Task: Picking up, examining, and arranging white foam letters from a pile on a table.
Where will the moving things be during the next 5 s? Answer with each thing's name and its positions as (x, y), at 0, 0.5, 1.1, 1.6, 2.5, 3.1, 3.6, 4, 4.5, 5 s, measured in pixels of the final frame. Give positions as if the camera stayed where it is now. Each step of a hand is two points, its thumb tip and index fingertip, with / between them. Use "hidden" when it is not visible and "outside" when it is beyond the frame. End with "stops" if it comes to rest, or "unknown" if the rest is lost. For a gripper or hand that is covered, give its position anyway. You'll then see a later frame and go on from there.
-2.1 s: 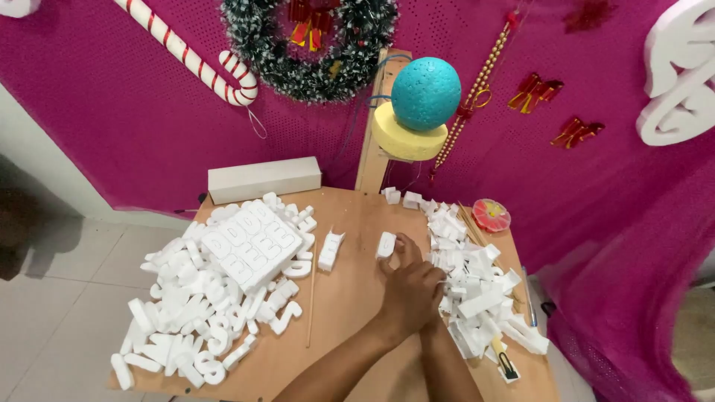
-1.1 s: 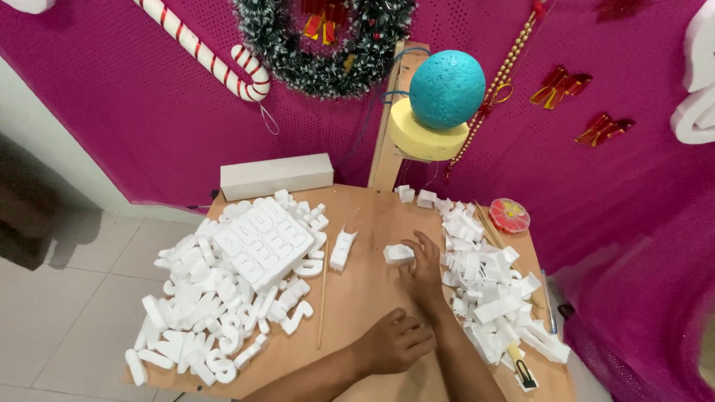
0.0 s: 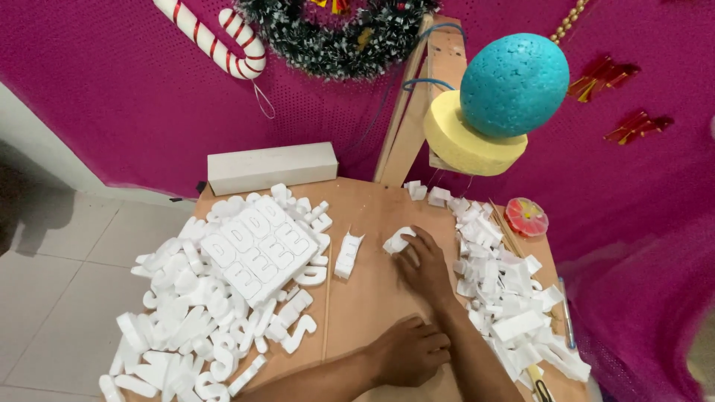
left hand: (436, 355)/(435, 359) (435, 357)/(434, 359) (435, 358)/(437, 358) (433, 357)/(436, 358) (433, 358)/(437, 358) (437, 359)/(438, 358) (433, 356)/(436, 358) (435, 357)/(436, 357) (435, 356)/(436, 357) (414, 315)/(414, 312)

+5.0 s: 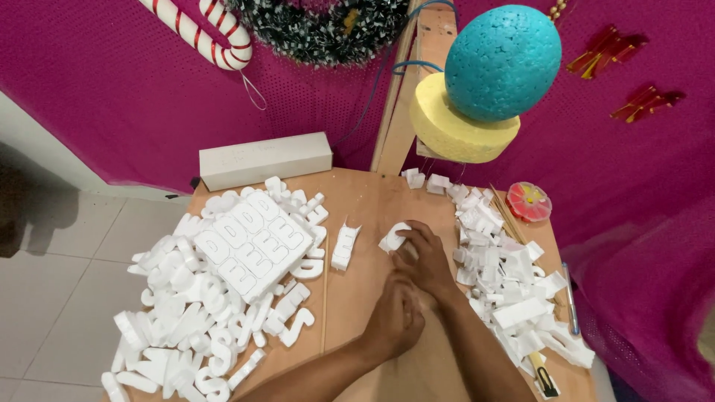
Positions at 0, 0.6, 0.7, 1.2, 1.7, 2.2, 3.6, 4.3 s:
white foam letter D: (394, 237) (395, 238) (395, 238) (395, 239) (395, 240) (394, 242) (391, 245) (396, 259)
left hand: (411, 307)/(410, 304) (400, 283)/(390, 267) (399, 283)/(390, 269) (401, 282)/(391, 267) (402, 283)/(390, 260) (400, 283)/(379, 247) (400, 284)/(382, 254) (401, 301)/(391, 284)
right hand: (393, 255)/(397, 236) (395, 254)/(398, 236) (395, 255)/(398, 235) (394, 255)/(397, 236) (394, 258)/(396, 239) (393, 258)/(397, 239) (391, 262)/(394, 242) (392, 278)/(398, 256)

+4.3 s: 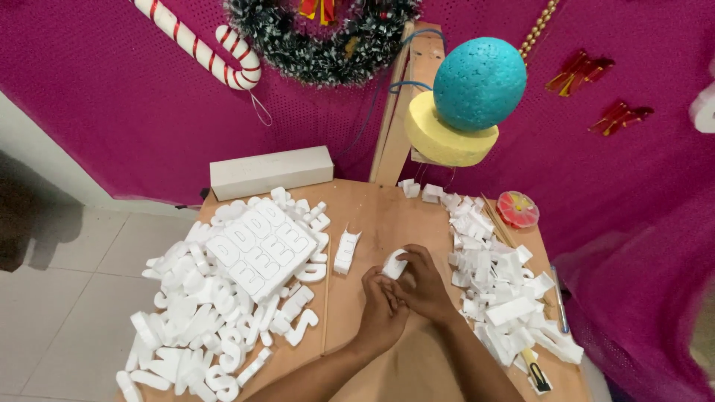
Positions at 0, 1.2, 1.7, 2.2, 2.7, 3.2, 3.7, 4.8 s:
white foam letter D: (394, 264) (437, 269) (422, 280) (410, 287) (408, 281) (409, 246) (398, 238) (396, 241)
small square white foam offcut: hidden (366, 268) (339, 289) stops
left hand: (401, 303)/(391, 286) (364, 284)/(373, 276) (413, 302)/(409, 280) (398, 285)/(406, 268) (392, 286)/(394, 274) (411, 311)/(416, 303) (411, 309)/(414, 307) (412, 312)/(412, 310)
right hand: (391, 281)/(397, 260) (424, 284)/(453, 266) (426, 287)/(425, 271) (415, 299)/(416, 279) (401, 293)/(412, 274) (410, 254)/(413, 238) (398, 246)/(397, 231) (396, 250)/(397, 234)

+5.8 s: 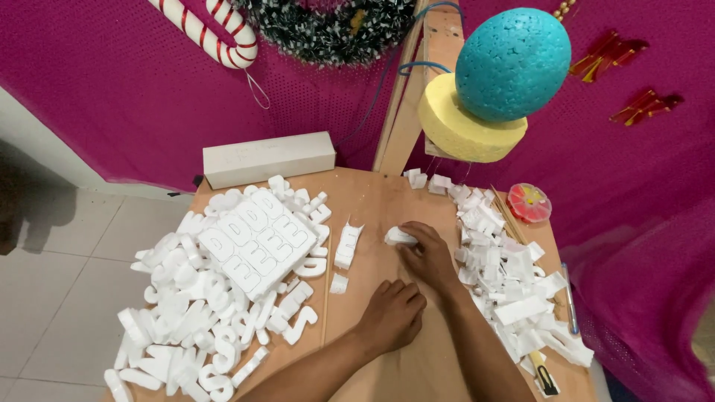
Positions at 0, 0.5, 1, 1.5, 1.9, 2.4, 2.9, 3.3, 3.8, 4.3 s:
white foam letter D: (400, 237) (401, 237) (400, 238) (400, 240) (400, 241) (400, 241) (401, 242) (402, 242) (403, 244) (401, 251)
left hand: (415, 309)/(414, 308) (414, 308)/(415, 308) (414, 309)/(414, 309) (415, 309)/(415, 307) (415, 308)/(415, 308) (414, 309)/(415, 306) (405, 286)/(400, 277) (399, 280)/(392, 273) stops
right hand: (400, 246)/(400, 229) (401, 247)/(399, 231) (401, 248)/(399, 231) (401, 251)/(400, 233) (401, 251)/(400, 233) (400, 252)/(400, 234) (401, 254)/(399, 236) (402, 254)/(399, 237) (402, 255)/(399, 237) (401, 261)/(399, 243)

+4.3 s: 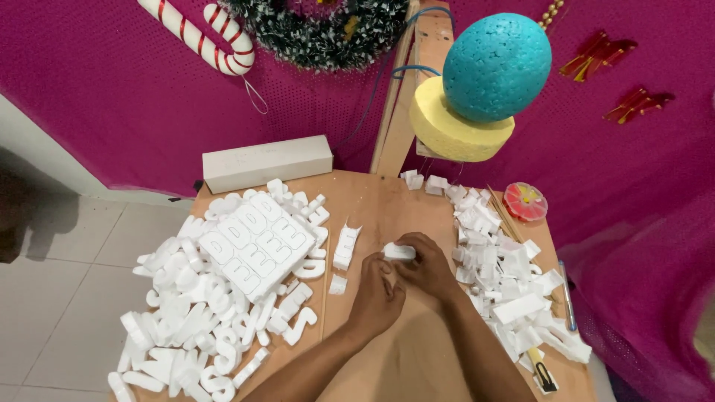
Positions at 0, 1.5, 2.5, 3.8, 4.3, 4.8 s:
white foam letter D: (399, 252) (410, 290) (404, 290) (383, 263) (378, 256) (379, 255)
left hand: (398, 286)/(389, 277) (403, 282)/(398, 272) (400, 306)/(401, 281) (380, 278)/(375, 252) (375, 268)/(367, 248) (374, 268)/(367, 247)
right hand: (399, 262)/(396, 244) (460, 267)/(466, 261) (435, 274)/(430, 254) (417, 266)/(416, 257) unknown

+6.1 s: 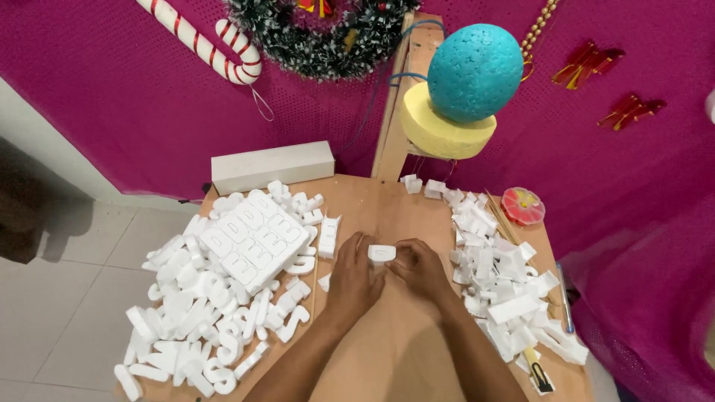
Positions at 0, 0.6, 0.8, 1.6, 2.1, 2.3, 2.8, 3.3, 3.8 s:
left hand: (382, 272)/(370, 236) (387, 284)/(372, 250) (384, 280)/(372, 251) (383, 280)/(372, 249) stops

